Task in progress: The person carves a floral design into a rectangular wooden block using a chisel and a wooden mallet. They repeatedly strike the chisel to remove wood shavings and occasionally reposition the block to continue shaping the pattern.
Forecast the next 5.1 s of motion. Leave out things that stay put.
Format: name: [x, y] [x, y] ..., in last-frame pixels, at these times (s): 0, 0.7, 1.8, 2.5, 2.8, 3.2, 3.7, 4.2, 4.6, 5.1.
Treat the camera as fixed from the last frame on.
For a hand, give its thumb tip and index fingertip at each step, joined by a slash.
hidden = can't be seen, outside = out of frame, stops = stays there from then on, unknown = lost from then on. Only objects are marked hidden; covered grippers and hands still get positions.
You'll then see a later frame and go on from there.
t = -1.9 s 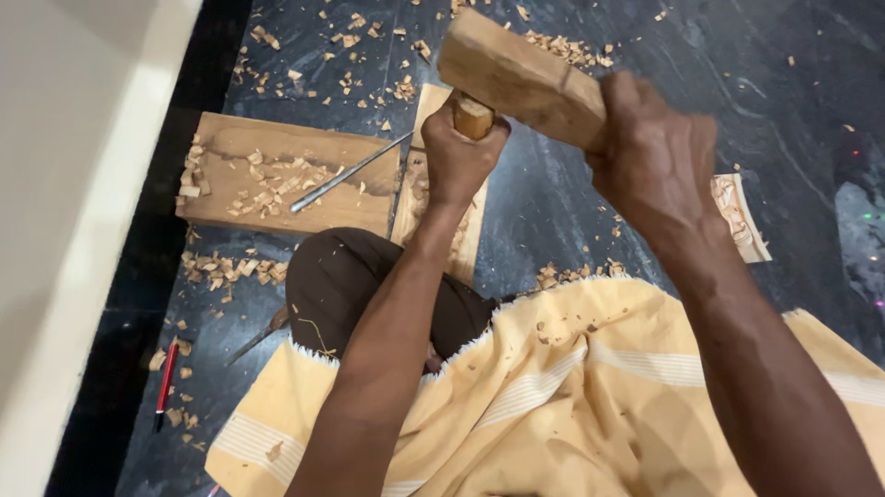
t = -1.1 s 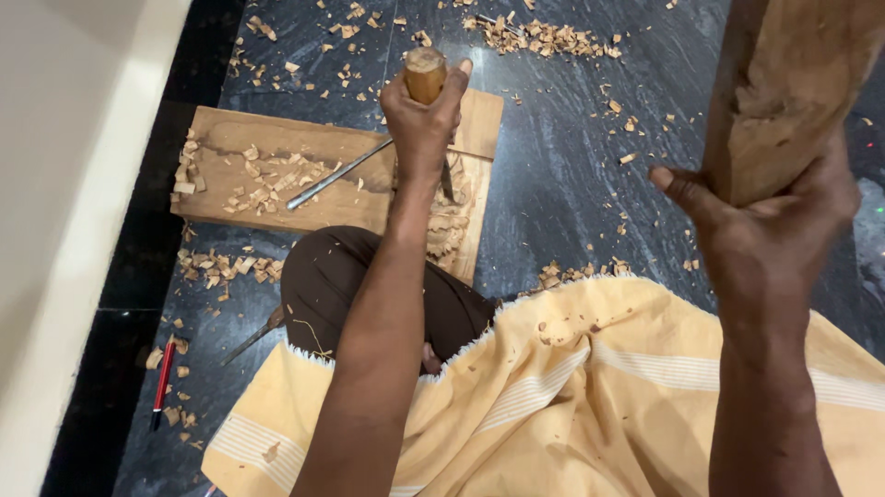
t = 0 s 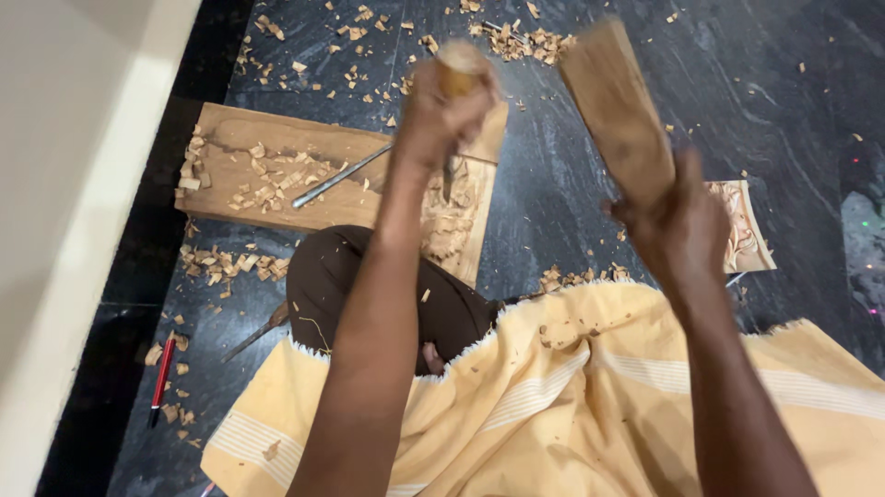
wooden block mallet: [622, 121] [607, 253] [542, 68] [643, 230] [630, 230] [631, 230] [680, 183] [566, 106] [626, 263] [610, 248]
large chisel with thick wooden handle: [455, 110] [457, 118] [481, 113] [437, 123] [447, 126] [457, 125] [481, 125] [508, 133] [450, 88] [430, 107]
left hand: [489, 93]/[486, 86] [495, 77]/[485, 79] [515, 103]/[510, 93] [470, 76]/[461, 79] [482, 77]/[473, 79] [493, 83]/[484, 87] [513, 106]/[511, 101] [539, 126]/[536, 114] [469, 42]/[456, 32] [442, 56]/[434, 48]
right hand: [608, 212]/[657, 174] [581, 295]/[588, 296] [594, 120]/[633, 74] [611, 282]/[645, 261] [603, 283]/[638, 266] [602, 283]/[637, 268] [629, 243]/[678, 225] [611, 170]/[647, 134] [601, 299]/[608, 292] [585, 293]/[594, 288]

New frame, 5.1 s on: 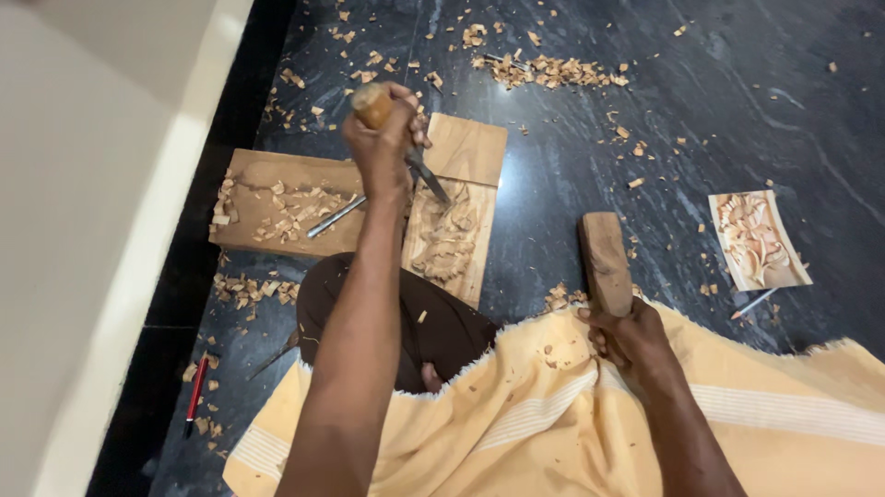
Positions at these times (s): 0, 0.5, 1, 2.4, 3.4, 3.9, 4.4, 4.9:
wooden block mallet: [607, 268] [606, 271] [607, 270] [719, 67] [514, 76] [711, 90] [672, 93] [466, 124]
large chisel with thick wooden handle: [402, 144] [396, 146] [402, 148] [438, 137] [449, 157] [407, 156] [435, 149] [435, 162]
left hand: [408, 96]/[401, 89] [386, 81]/[390, 94] [400, 82]/[402, 100] [465, 114]/[462, 117] [474, 142]/[468, 136] [427, 121]/[419, 117] [464, 126]/[462, 125] [467, 144]/[462, 144]
right hand: [582, 315]/[593, 309] [583, 316]/[593, 314] [583, 316]/[593, 314] [624, 126]/[708, 54] [567, 147]/[583, 126] [632, 170]/[713, 140] [590, 157]/[675, 104] [551, 168]/[560, 134]

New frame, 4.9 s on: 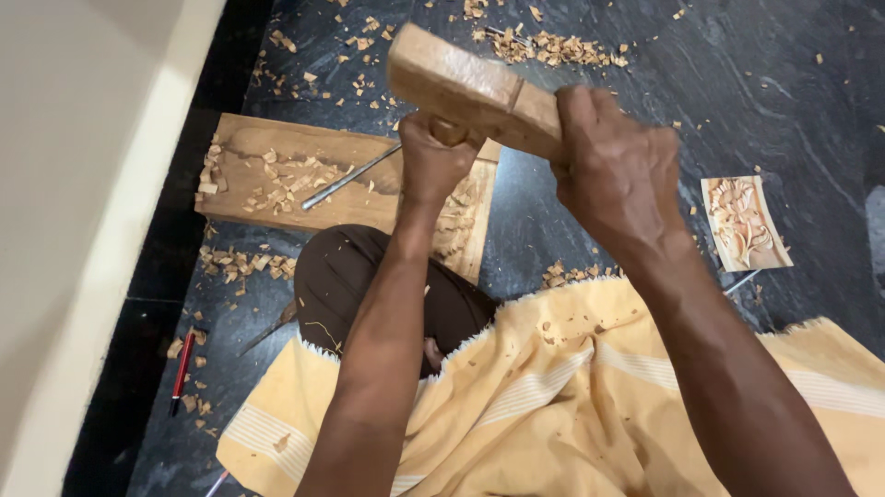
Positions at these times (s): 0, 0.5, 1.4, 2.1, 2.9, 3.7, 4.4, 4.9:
wooden block mallet: [487, 99] [439, 78] [698, 68] [525, 104] [587, 249] [585, 249] [600, 243] [591, 251]
large chisel with thick wooden handle: [445, 141] [428, 152] [434, 121] [437, 147] [422, 89] [413, 101] [223, 315] [225, 423]
left hand: [478, 124]/[473, 124] [458, 130]/[450, 129] [465, 90]/[457, 97] [439, 118]/[434, 115] [418, 25]/[416, 20] [424, 46]/[419, 47] [250, 314]/[217, 287] [278, 331]/[263, 303]
right hand: [567, 146]/[582, 111] [536, 107]/[538, 91] [624, 126]/[712, 88] [581, 170]/[599, 140] [561, 288]/[568, 287] [561, 290]/[569, 288] [575, 285]/[580, 286] [567, 290]/[577, 292]

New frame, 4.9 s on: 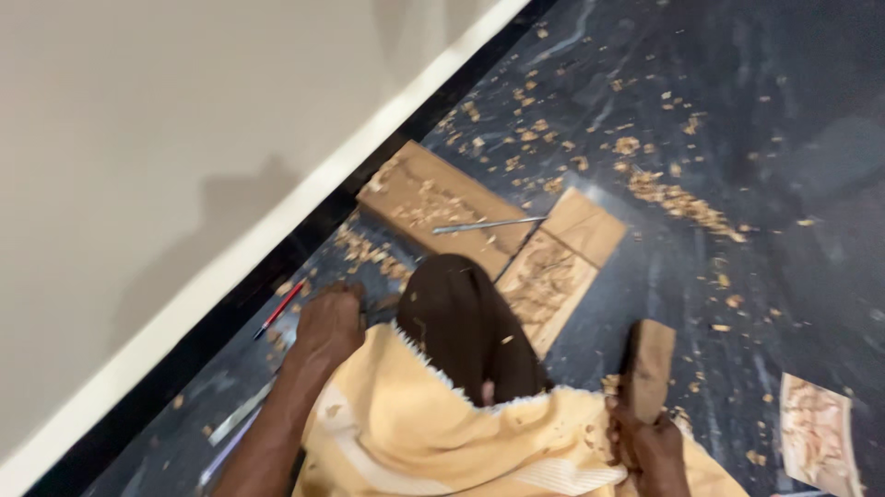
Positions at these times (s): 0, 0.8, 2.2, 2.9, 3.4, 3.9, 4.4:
wooden block mallet: [647, 376] [637, 369] [643, 368] [644, 368] [644, 367] [639, 366] [804, 231]
large chisel with thick wooden handle: [288, 370] [307, 368] stops
small chisel with dark handle: [373, 306] [529, 186] [555, 228] [560, 221] [554, 217] [557, 227] [557, 228]
left hand: [360, 317]/[359, 290] [527, 193]/[529, 159] [553, 246]/[552, 239] [561, 229]/[560, 229] [553, 234]/[555, 229] [553, 245]/[556, 240] [557, 247]/[557, 243]
right hand: [612, 403]/[621, 410] [603, 397]/[613, 399] [609, 397]/[618, 395] [610, 394]/[619, 391] [611, 395]/[621, 393] [607, 397]/[617, 393] [712, 289]/[760, 271]

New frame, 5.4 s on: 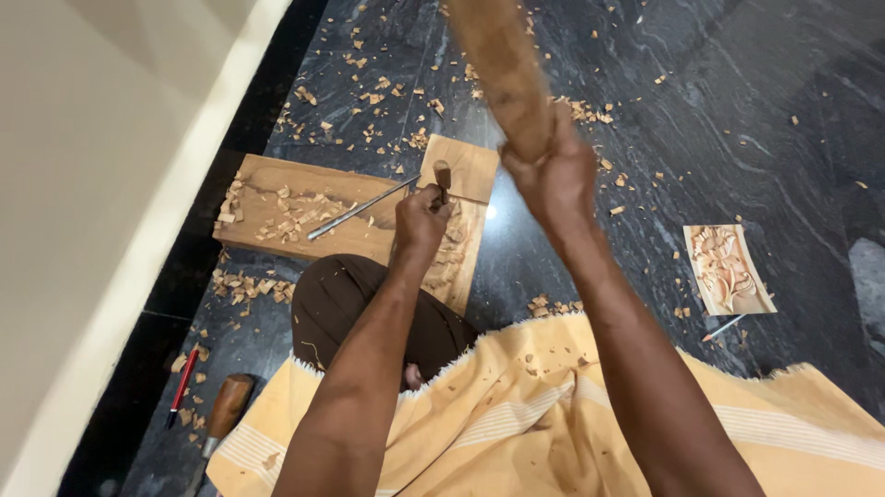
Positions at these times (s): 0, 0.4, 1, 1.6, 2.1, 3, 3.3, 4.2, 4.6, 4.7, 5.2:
wooden block mallet: [505, 76] [527, 73] [498, 78] [498, 82] [514, 82] [501, 117] [484, 107] [584, 248] [584, 237] [586, 229] [559, 135]
small chisel with dark handle: [444, 191] [438, 192] [435, 193] [433, 192] [431, 196] [426, 193] [438, 199] [395, 202] [412, 205] [413, 204] [426, 202]
left hand: [449, 206]/[443, 198] [449, 204]/[440, 201] [445, 204]/[438, 198] [442, 204]/[436, 201] [439, 206]/[434, 200] [433, 203]/[429, 198] [440, 206]/[437, 197] [403, 196]/[379, 178] [419, 197]/[415, 192] [421, 198]/[417, 192] [430, 207]/[433, 199]
right hand: [507, 157]/[531, 127] [516, 147]/[555, 115] [521, 151]/[544, 124] [507, 154]/[536, 130] [508, 160]/[543, 123] [520, 190]/[546, 163] [505, 186]/[529, 162] [559, 300]/[581, 277] [562, 295]/[585, 271] [562, 290]/[589, 266] [527, 218]/[571, 182]

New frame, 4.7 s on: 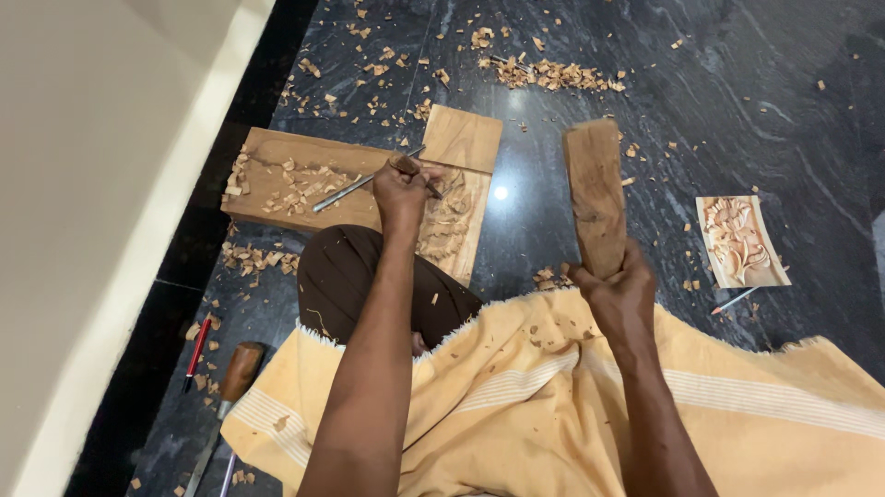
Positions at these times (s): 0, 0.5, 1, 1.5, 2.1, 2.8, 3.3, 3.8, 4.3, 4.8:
wooden block mallet: [597, 203] [571, 99] [490, 106] [502, 104] [478, 115] [487, 107] [463, 130] [513, 91] [500, 89] [456, 130]
small chisel with dark handle: [418, 177] [430, 175] [423, 171] [425, 178] [432, 175] [425, 176] [436, 175] [417, 176] [422, 178] [430, 175]
left hand: [425, 170]/[421, 164] [435, 180]/[437, 172] [427, 173]/[430, 169] [432, 179]/[438, 174] [435, 181]/[440, 174] [431, 177]/[436, 171] [434, 190]/[445, 174] [425, 174]/[425, 172] [427, 177]/[430, 171] [431, 185]/[437, 177]
right hand: [570, 266]/[599, 242] [534, 191]/[582, 151] [492, 187]/[531, 160] [495, 182]/[536, 154] [484, 190]/[520, 160] [485, 181]/[524, 156] [509, 192]/[520, 173] [520, 165]/[566, 133] [502, 159]/[546, 125] [504, 197]/[516, 173]

